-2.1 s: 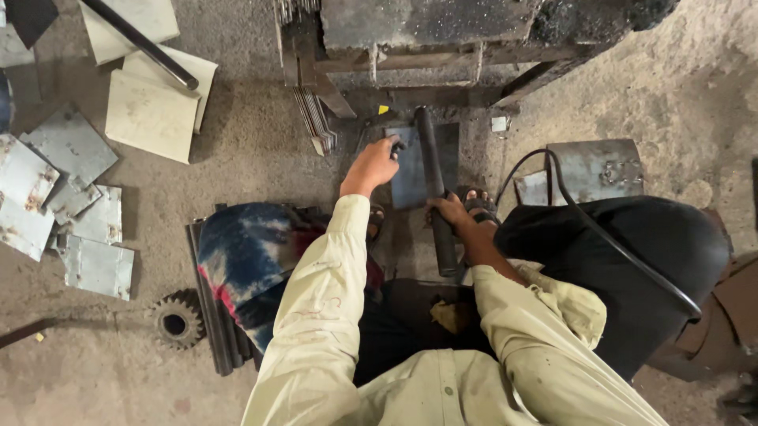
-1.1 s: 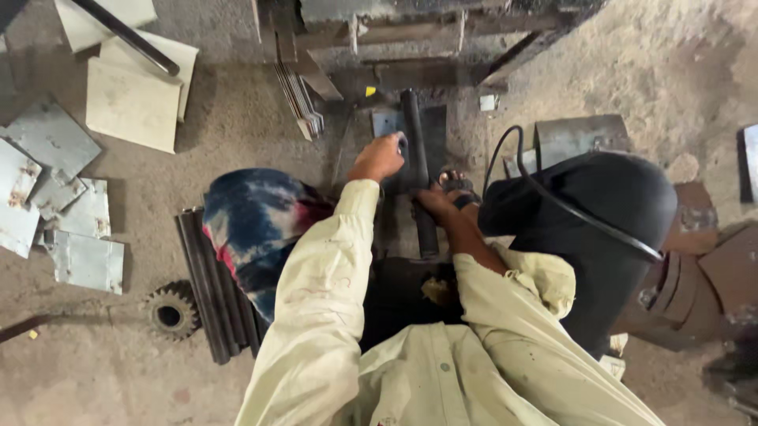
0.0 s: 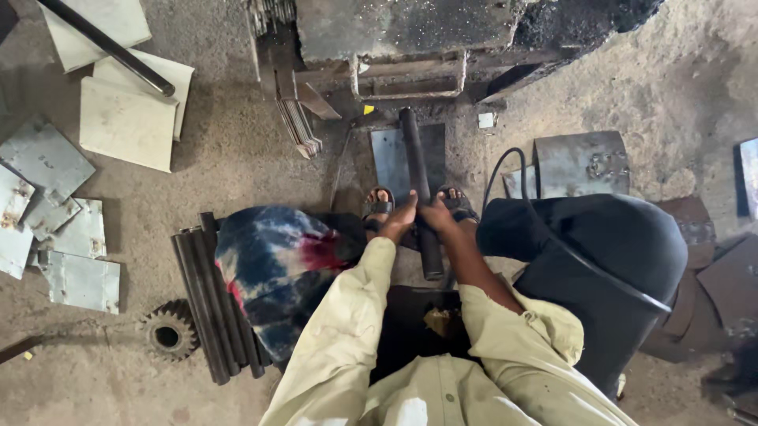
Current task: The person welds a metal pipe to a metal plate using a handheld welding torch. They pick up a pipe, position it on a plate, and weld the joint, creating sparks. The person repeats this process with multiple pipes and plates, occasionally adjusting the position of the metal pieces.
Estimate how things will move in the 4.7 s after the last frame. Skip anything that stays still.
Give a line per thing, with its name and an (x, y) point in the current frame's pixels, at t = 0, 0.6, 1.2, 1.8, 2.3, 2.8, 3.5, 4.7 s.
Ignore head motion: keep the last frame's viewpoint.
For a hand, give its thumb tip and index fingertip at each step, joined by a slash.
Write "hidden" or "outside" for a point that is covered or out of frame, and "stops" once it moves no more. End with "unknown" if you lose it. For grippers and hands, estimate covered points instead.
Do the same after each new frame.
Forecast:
steel pipe with attached plate (hoe): (417, 178) (418, 176) (413, 176) (406, 179) (409, 192) (411, 187) (409, 170) (404, 185)
left hand: (416, 183)/(419, 209) (411, 174)/(403, 192) (425, 175)/(407, 169) (406, 158)/(394, 153) (415, 176)/(401, 168) (411, 186)/(399, 190) (413, 188)/(394, 193) (416, 188)/(402, 169)
right hand: (412, 202)/(415, 203) (416, 199)/(413, 203) (408, 201)/(405, 204) (409, 206)/(408, 214) (411, 216)/(408, 221) (410, 218)/(409, 215) (410, 200)/(406, 205) (401, 211)/(399, 213)

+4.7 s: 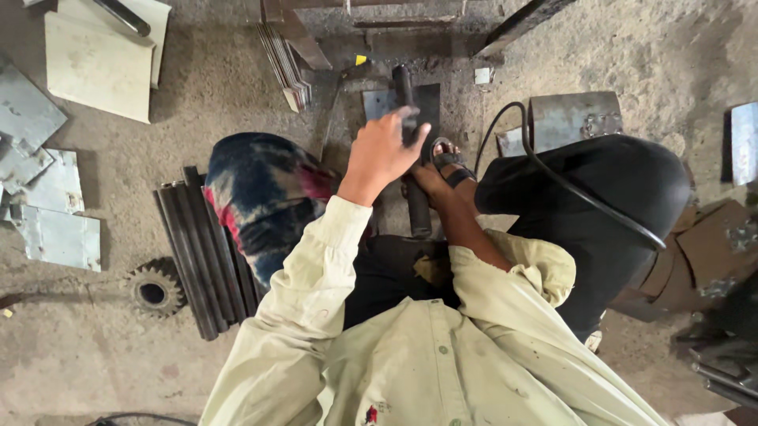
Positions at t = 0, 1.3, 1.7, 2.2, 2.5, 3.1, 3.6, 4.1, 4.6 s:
steel pipe with attached plate (hoe): (410, 133) (417, 136) (417, 136) (417, 136) (419, 136) (456, 151) (641, 223) outside outside
left hand: (426, 127)/(412, 109) (383, 104)/(364, 93) (375, 101)/(354, 90) (378, 102)/(361, 108) (438, 157)/(416, 164) (452, 211)/(423, 180) outside/(750, 320) unknown
right hand: (404, 166)/(402, 169) (486, 130)/(463, 137) (526, 123)/(504, 125) (472, 132)/(466, 139) (464, 129)/(465, 135) (462, 128)/(448, 136) (698, 98)/(621, 100) outside outside

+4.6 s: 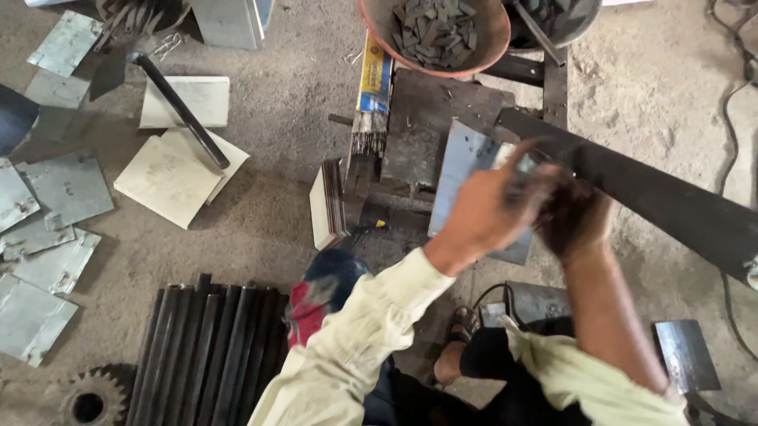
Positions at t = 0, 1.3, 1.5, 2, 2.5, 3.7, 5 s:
steel pipe with attached plate (hoe): (551, 178) (522, 135) stops
handful of small metal pieces: hidden hidden hidden hidden hidden (440, 49) (413, 48)
left hand: (555, 174)/(543, 138) (384, 111)/(396, 107) (391, 108)/(400, 104) (376, 103)/(388, 102) (366, 102)/(377, 102) (363, 104)/(376, 102) (395, 85)/(376, 77)
right hand: (605, 162)/(553, 159) (455, 5)/(474, 11) (451, 12)/(485, 16) (450, 31)/(489, 31) (457, 25)/(480, 25) (437, 57)/(448, 39) (412, 62)/(421, 45)

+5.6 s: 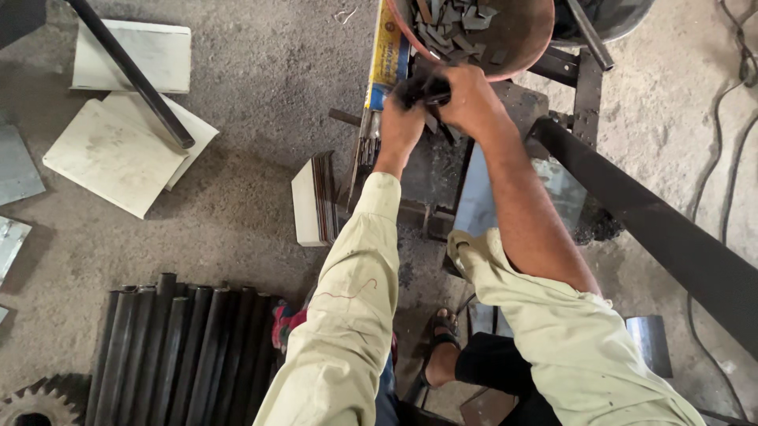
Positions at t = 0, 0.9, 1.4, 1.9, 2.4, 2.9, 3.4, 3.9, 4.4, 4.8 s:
welding electrode holder with cable: hidden hidden hidden hidden hidden hidden (656, 390) (576, 292) (553, 292) (544, 295)
handful of small metal pieces: (429, 95) (445, 110) (437, 93) (462, 92) stops
small flat metal piece: hidden hidden hidden (375, 100) (468, 175) (478, 246) (454, 208) (437, 197) (431, 197) (406, 195)
left hand: (423, 100)/(425, 73) (454, 144)/(464, 126) (438, 123)/(441, 117) (391, 89)/(392, 89) (474, 189)/(474, 168) (490, 249)/(499, 241) (469, 207)/(441, 198) (448, 200)/(436, 183) (449, 204)/(435, 193) (425, 204)/(410, 192)
right hand: (430, 104)/(428, 79) (493, 117)/(512, 101) (474, 104)/(481, 87) (457, 160)/(472, 151) outside/(648, 421) (592, 420)/(554, 406) (664, 383)/(655, 375) (585, 302)/(568, 280) (578, 289)/(546, 275) (568, 292)/(538, 276)

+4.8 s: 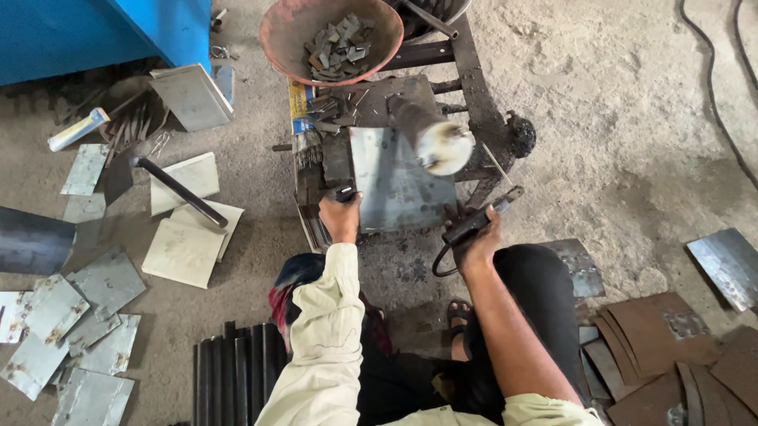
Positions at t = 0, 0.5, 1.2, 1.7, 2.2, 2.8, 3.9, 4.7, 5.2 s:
welding electrode holder with cable: (480, 220) (500, 201) (496, 165) (533, 140) (532, 142) (529, 141) (537, 147) (525, 190) (496, 194)
small flat metal piece: (345, 193) (340, 195) (354, 174) (385, 161) (392, 165) (390, 163) (362, 173) (385, 131) (393, 131)
left hand: (360, 193)/(348, 190) (348, 186)/(341, 189) (358, 165)/(354, 158) (387, 171)/(389, 161) (381, 171)/(383, 166) (385, 172)/(385, 168) (370, 169)/(364, 169) (388, 135)/(390, 138) (395, 139)/(396, 134)
right hand: (493, 208)/(470, 209) (490, 197)/(492, 197) (472, 187)/(501, 168) (516, 169)/(557, 133) (516, 177)/(554, 140) (513, 178)/(553, 138) (511, 165)/(551, 148) (521, 179)/(526, 184) (494, 183)/(496, 184)

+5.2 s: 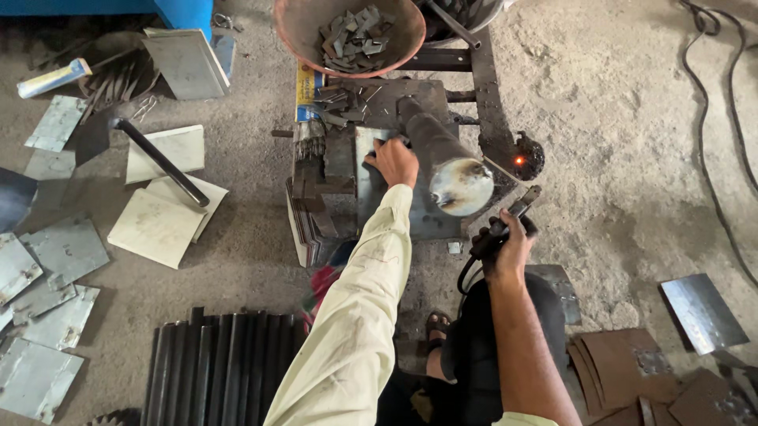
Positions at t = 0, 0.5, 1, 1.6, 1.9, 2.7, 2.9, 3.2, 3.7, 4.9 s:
welding electrode holder with cable: (505, 225) (499, 223) (499, 223) (496, 222) (482, 198) (424, 188) (424, 193) (419, 197) hidden hidden
right hand: (505, 214)/(506, 215) (520, 213)/(503, 215) (521, 212)/(501, 215) (516, 213)/(494, 210) (491, 182)/(472, 171) (458, 171)/(444, 166) (459, 169)/(446, 165) (457, 169)/(444, 165) (452, 169)/(439, 165) (450, 169)/(440, 167)

